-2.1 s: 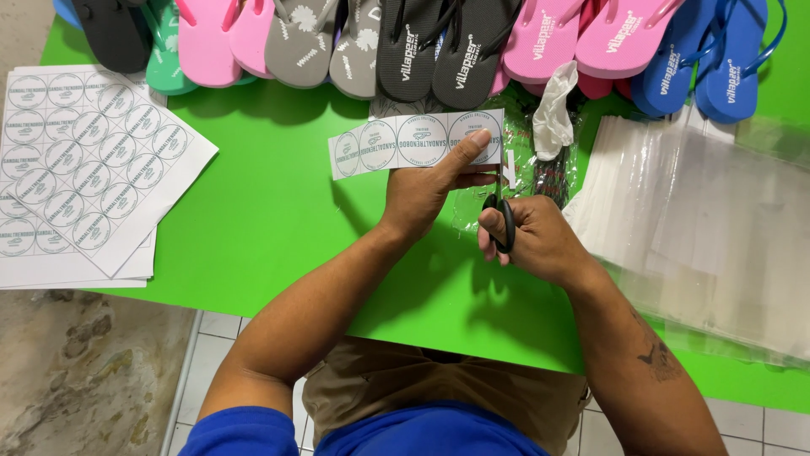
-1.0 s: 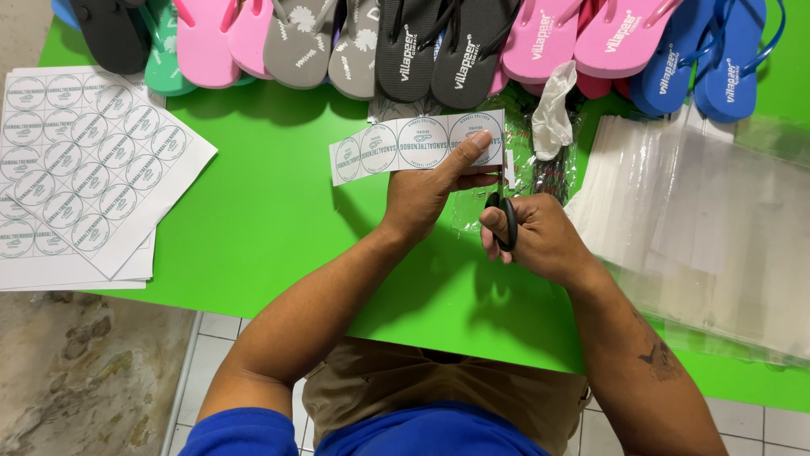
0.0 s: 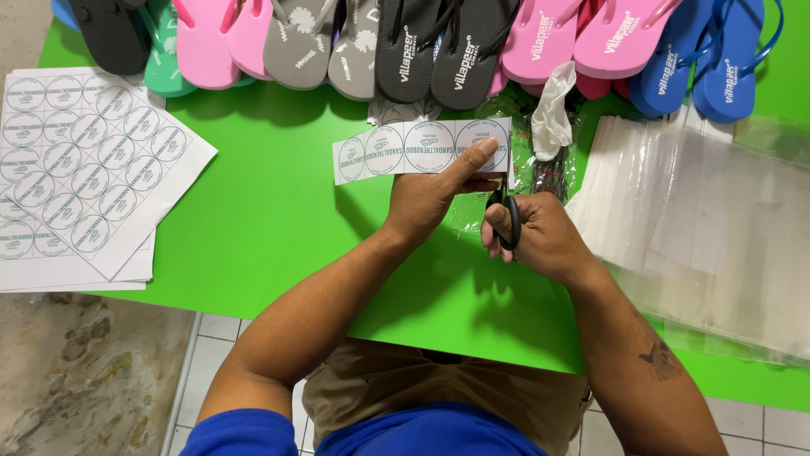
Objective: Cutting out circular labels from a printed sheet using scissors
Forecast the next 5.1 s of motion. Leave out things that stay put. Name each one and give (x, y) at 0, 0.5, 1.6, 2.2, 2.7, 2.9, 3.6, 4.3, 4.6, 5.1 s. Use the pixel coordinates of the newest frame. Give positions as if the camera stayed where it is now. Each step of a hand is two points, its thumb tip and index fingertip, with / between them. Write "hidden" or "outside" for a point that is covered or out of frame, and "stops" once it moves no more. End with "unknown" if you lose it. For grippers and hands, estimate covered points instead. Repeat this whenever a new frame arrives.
black-handled scissors: (505, 205) (505, 204) (509, 203) (509, 202) (513, 201) (513, 201) (541, 173) (610, 169) (600, 161) (498, 207)
paper strip of circular labels: (421, 147) (422, 146) (427, 149) (426, 149) (431, 152) (433, 152) (431, 148) (452, 133) (429, 119) (416, 120)
left hand: (493, 149)/(486, 137) (491, 153)/(484, 144) (496, 154)/(485, 138) (496, 154)/(485, 139) (497, 163)/(485, 151) (495, 161)/(483, 153) (497, 156)/(477, 140) (484, 143)/(479, 146) (465, 129)/(462, 136) (452, 117)/(457, 115)
right hand: (482, 204)/(486, 246) (482, 204)/(488, 247) (486, 201)/(489, 243) (486, 201)/(490, 244) (492, 198)/(491, 241) (491, 197)/(490, 240) (495, 186)/(497, 209) (545, 155)/(544, 163) (585, 164)/(532, 185) (486, 215)/(479, 244)

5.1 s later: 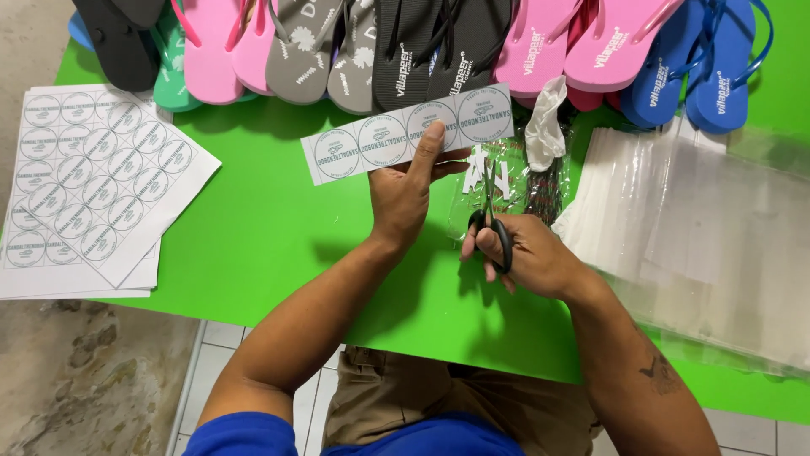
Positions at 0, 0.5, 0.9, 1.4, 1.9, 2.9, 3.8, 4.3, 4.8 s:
paper strip of circular labels: (409, 134) (433, 150) (435, 156) (436, 157) (437, 158) (433, 156) stops
left hand: (443, 131)/(449, 129) (470, 150)/(475, 160) (471, 158)/(474, 167) (471, 163)/(469, 161) (471, 165)/(469, 162) (470, 157)/(472, 159) (469, 160)/(471, 158) (473, 149)/(475, 150) (476, 148)/(478, 158)

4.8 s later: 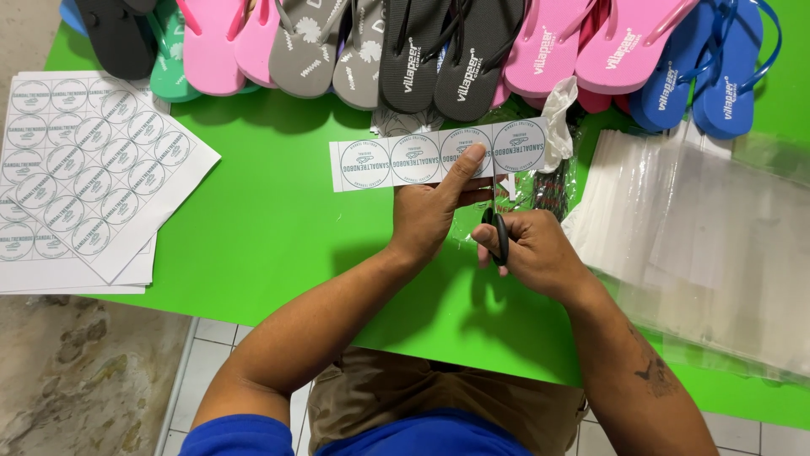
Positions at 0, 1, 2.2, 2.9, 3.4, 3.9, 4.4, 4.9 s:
paper strip of circular labels: (438, 156) (442, 157) (446, 160) (445, 161) (448, 169) stops
left hand: (490, 148)/(488, 158) (492, 150)/(490, 160) (491, 157)/(489, 169) (495, 147)/(487, 156) (501, 161)/(487, 159) stops

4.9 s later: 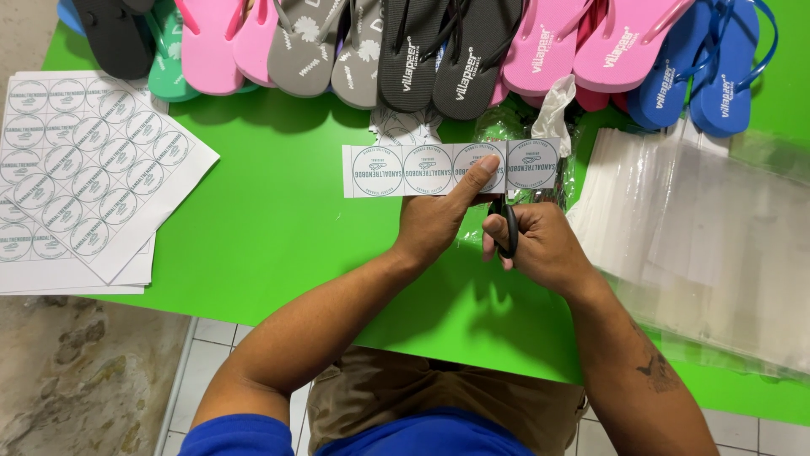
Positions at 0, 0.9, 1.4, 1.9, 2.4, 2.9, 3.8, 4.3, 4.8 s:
black-handled scissors: (504, 212) (502, 208) (493, 213) (494, 214) (498, 211) (498, 208) (558, 189) (607, 177) (509, 208)
paper strip of circular labels: (449, 168) (449, 169) (437, 163) (365, 102) (356, 93) (369, 100) (460, 154) (487, 152) (441, 122)
single square paper label: hidden (532, 166) (515, 163) (436, 104) (409, 136) (409, 136) hidden hidden hidden
left hand: (494, 160)/(482, 155) (496, 164)/(485, 160) (502, 157)/(493, 161) (425, 100)/(417, 135) (381, 126)/(357, 121) (391, 136)/(382, 133) (498, 170)/(482, 195) (494, 167)/(474, 198) (460, 129)/(455, 143)
right hand: (481, 214)/(486, 254) (479, 216)/(488, 257) (468, 223)/(482, 257) (470, 225)/(480, 251) (470, 221)/(482, 249) (473, 218)/(483, 247) (514, 185)/(556, 169) (558, 161)/(591, 154) (488, 209)/(484, 236)

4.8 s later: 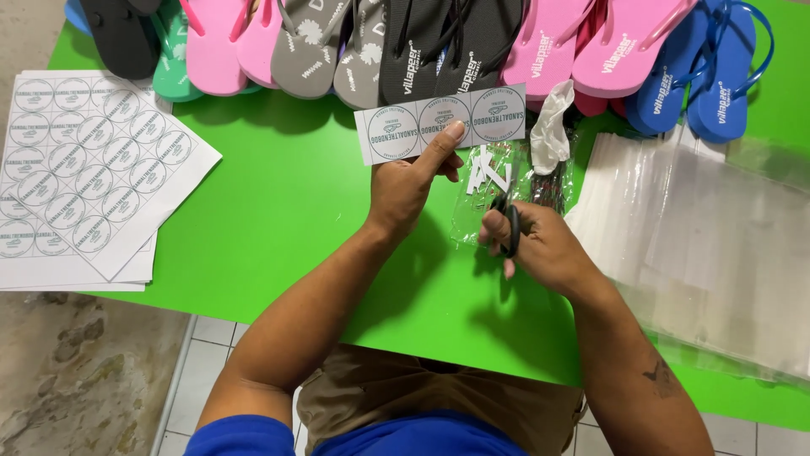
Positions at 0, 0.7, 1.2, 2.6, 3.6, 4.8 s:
paper strip of circular labels: (440, 124) (470, 152) (470, 154) (467, 151) stops
left hand: (459, 131)/(455, 146) (488, 156)/(486, 160) (490, 159)/(487, 158) (487, 162)/(483, 164) (485, 159)/(482, 154) (481, 151)/(481, 153)
right hand: (486, 211)/(483, 238) (487, 218)/(480, 249) (482, 219)/(480, 250) (478, 215)/(481, 251) (475, 217)/(477, 252) (471, 219)/(479, 253)

